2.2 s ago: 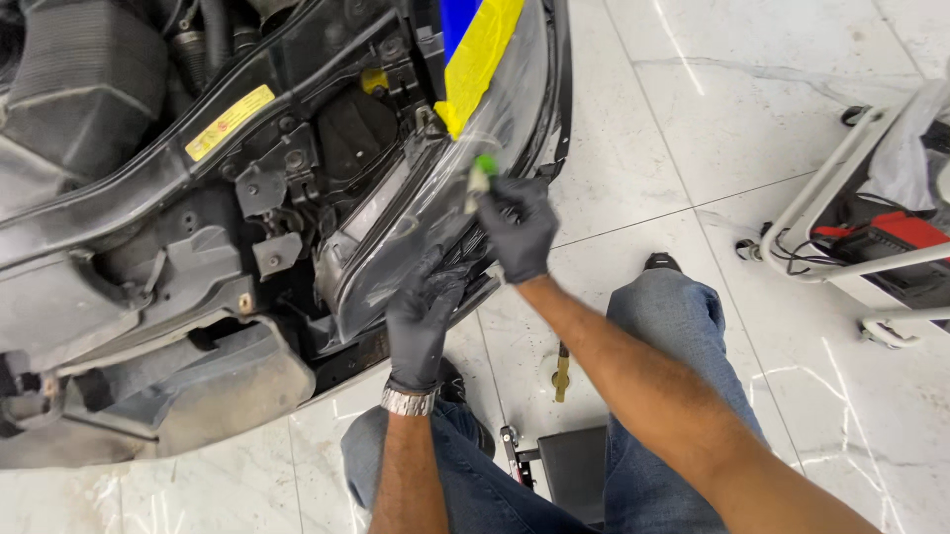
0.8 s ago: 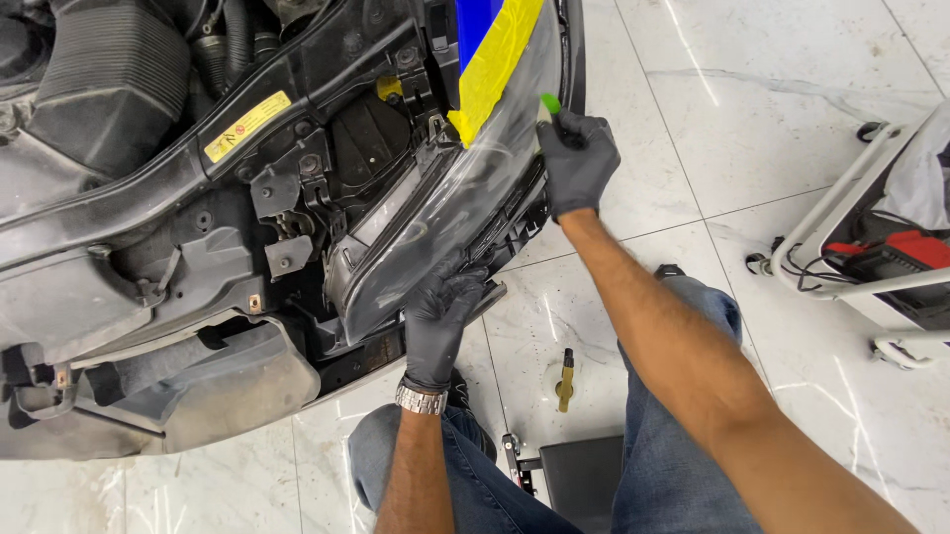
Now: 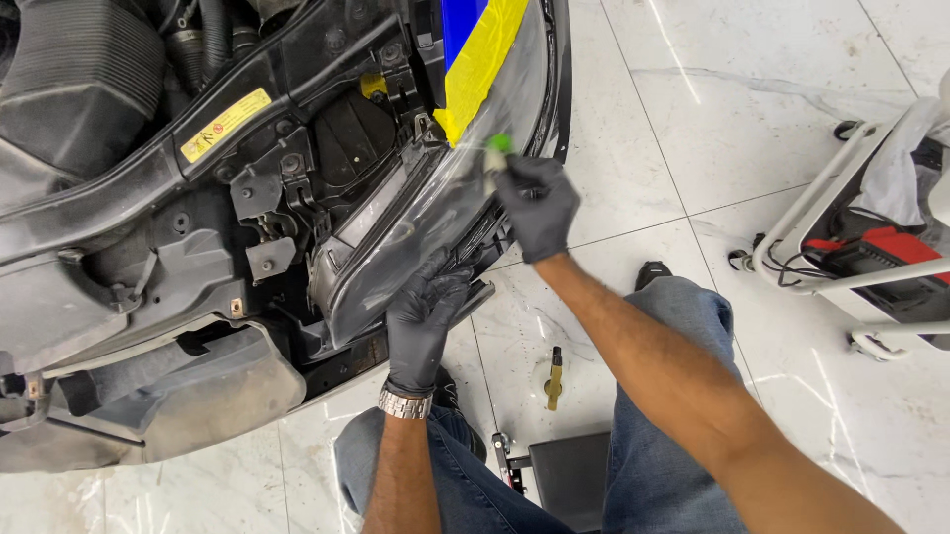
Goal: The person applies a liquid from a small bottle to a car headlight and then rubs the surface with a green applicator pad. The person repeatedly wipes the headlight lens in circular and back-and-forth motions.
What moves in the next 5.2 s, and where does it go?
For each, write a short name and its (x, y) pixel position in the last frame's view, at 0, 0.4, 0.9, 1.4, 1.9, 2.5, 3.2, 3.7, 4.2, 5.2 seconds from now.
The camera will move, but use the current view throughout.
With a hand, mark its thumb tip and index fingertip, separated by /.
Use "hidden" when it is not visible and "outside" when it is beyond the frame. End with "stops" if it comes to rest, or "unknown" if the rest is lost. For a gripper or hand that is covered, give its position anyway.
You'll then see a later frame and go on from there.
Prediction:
green sponge pad with pale backing: (496, 157) (532, 142) (504, 129) (529, 118) (547, 106) (548, 84) (508, 115) (518, 134) (554, 89) (549, 60)
left hand: (469, 293)/(451, 253) (474, 291)/(457, 251) (478, 290)/(461, 250) (481, 290)/(464, 251) (489, 287)/(472, 248) (492, 286)/(466, 244) (487, 287)/(471, 245) stops
right hand: (488, 175)/(507, 174) (526, 145)/(545, 143) (500, 145)/(517, 138) (520, 127)/(541, 126) (543, 112)/(558, 108) (544, 94)/(556, 86) (500, 133)/(519, 124) (510, 146)/(529, 144) (553, 96)/(565, 90) (548, 66)/(563, 54)

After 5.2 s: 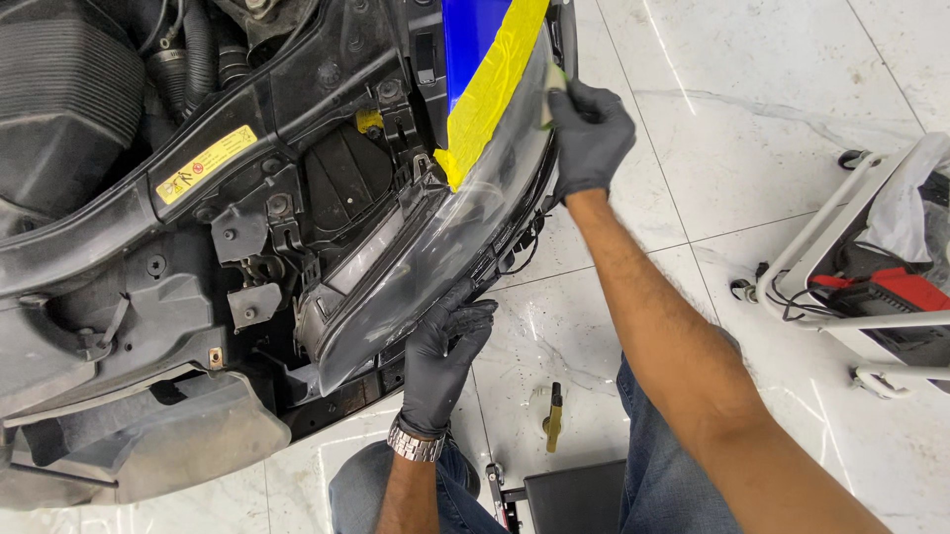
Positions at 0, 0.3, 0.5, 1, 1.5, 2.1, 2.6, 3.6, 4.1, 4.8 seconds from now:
green sponge pad with pale backing: (554, 89) (559, 76) (553, 73) (506, 160) (508, 193) (468, 231) (518, 205) (506, 198) (466, 219) (512, 173)
left hand: (486, 328)/(471, 285) (486, 324)/(467, 279) (484, 323)/(466, 280) (482, 325)/(466, 281) (430, 335)/(409, 296) (432, 337)/(406, 293) (435, 337)/(417, 301) (436, 362)/(419, 321) (443, 364)/(429, 324) (438, 366)/(427, 327)
right hand: (552, 94)/(568, 82) (558, 81)/(572, 74) (553, 80)/(568, 68) (502, 180)/(521, 172) (498, 206)/(522, 204) (463, 241)/(487, 241) (512, 213)/(529, 214) (496, 210)/(516, 212) (462, 235)/(482, 236) (504, 183)/(522, 190)

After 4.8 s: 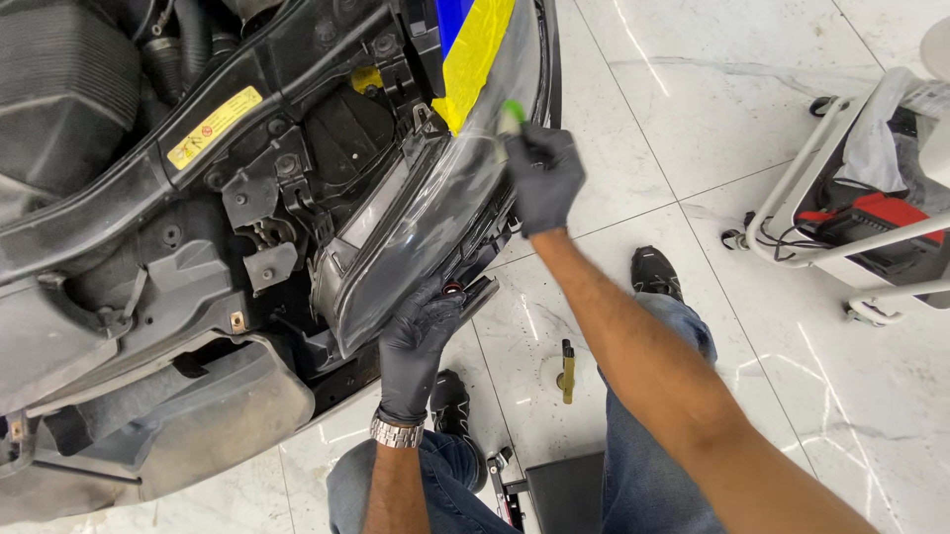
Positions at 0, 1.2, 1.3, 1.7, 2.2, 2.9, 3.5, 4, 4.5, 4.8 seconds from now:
green sponge pad with pale backing: (509, 125) (528, 102) (483, 131) (502, 107) (498, 109) (499, 142) (527, 98) (526, 72) (523, 55) (526, 44)
left hand: (455, 316)/(441, 281) (467, 297)/(453, 257) (466, 296)/(453, 260) (468, 296)/(455, 257) (470, 291)/(459, 257) (477, 284)/(465, 249) (485, 282)/(475, 245) (492, 283)/(475, 243) stops
right hand: (502, 136)/(520, 139) (521, 115)/(538, 112) (478, 150)/(499, 140) (497, 124)/(519, 119) (497, 124)/(510, 122) (500, 149)/(519, 143) (521, 112)/(541, 109) (530, 91)/(540, 84) (523, 66)/(537, 54) (530, 58)/(545, 50)

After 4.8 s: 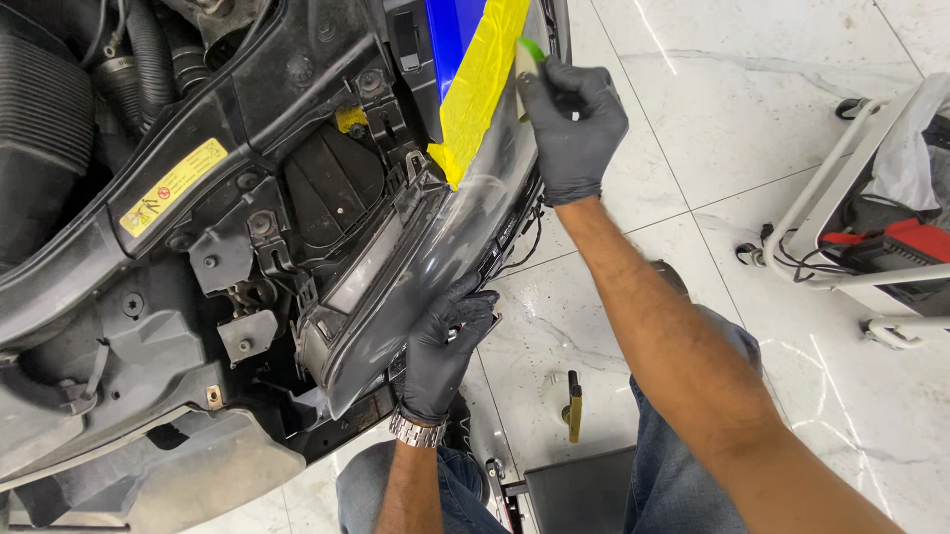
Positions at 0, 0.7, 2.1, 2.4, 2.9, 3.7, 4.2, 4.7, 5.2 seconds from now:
green sponge pad with pale backing: (527, 64) (552, 92) (526, 73) (513, 117) (555, 2) (532, 149) (502, 197) (509, 196) (532, 163)
left hand: (492, 321)/(476, 278) (491, 318)/(479, 277) (491, 318)/(477, 270) (487, 313)/(477, 279) (483, 313)/(468, 273) (404, 364)/(384, 332) (414, 356)/(392, 320) (432, 352)/(422, 320) (435, 345)/(422, 307)
right hand: (532, 79)/(550, 71) (552, 98)/(563, 95) (519, 86)/(537, 83) (501, 135)/(526, 129) outside (523, 148)/(545, 150) (492, 206)/(515, 204) (498, 208)/(518, 212) (528, 168)/(542, 170)

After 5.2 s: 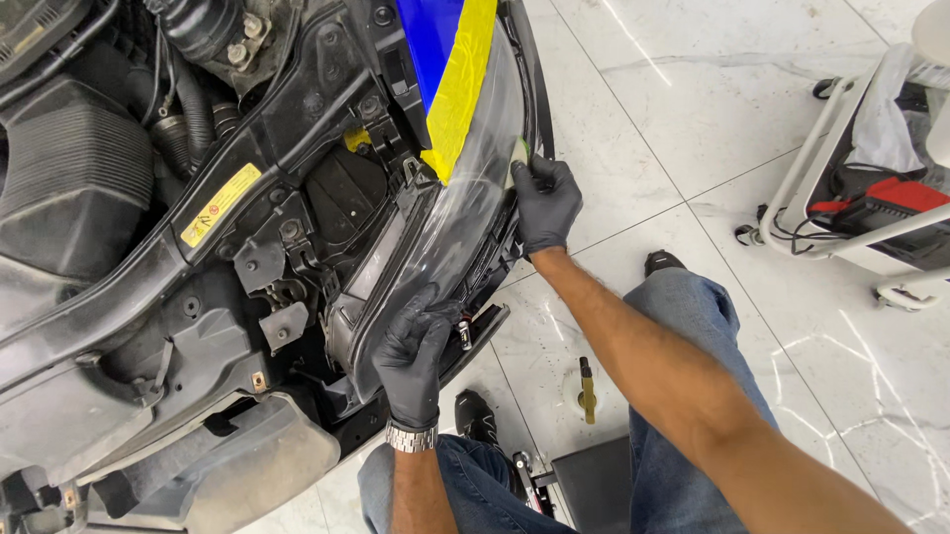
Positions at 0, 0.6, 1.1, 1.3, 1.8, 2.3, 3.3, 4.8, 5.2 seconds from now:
green sponge pad with pale backing: (520, 157) (519, 132) (521, 105) (505, 100) (466, 165) (519, 149) (501, 148) (504, 163) (509, 171)
left hand: (446, 322)/(432, 289) (452, 321)/(436, 285) (464, 315)/(449, 281) (466, 313)/(454, 278) (459, 315)/(445, 279) stops
right hand: (516, 162)/(529, 162) (514, 140)/(527, 139) (521, 112)/(530, 104) (506, 113)/(516, 100) (458, 186)/(480, 173) (511, 158)/(523, 157) (494, 159)/(512, 155) (501, 179)/(517, 170) (505, 182)/(520, 178)

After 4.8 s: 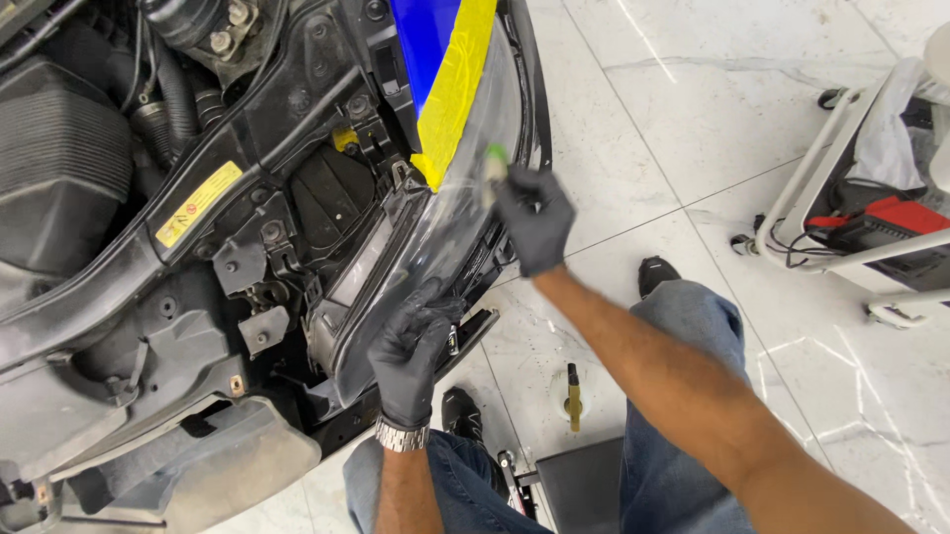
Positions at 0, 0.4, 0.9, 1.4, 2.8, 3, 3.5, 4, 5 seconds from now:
green sponge pad with pale backing: (494, 169) (500, 177) (479, 161) (473, 128) (480, 165) (500, 136) (519, 107) (509, 52) (511, 48)
right hand: (491, 185)/(507, 177) (495, 189)/(511, 184) (476, 174)/(491, 172) (468, 143)/(486, 135) (476, 182)/(492, 180) (495, 146)/(513, 140) (518, 115)/(531, 109) (515, 55)/(525, 46) (514, 47)/(522, 43)

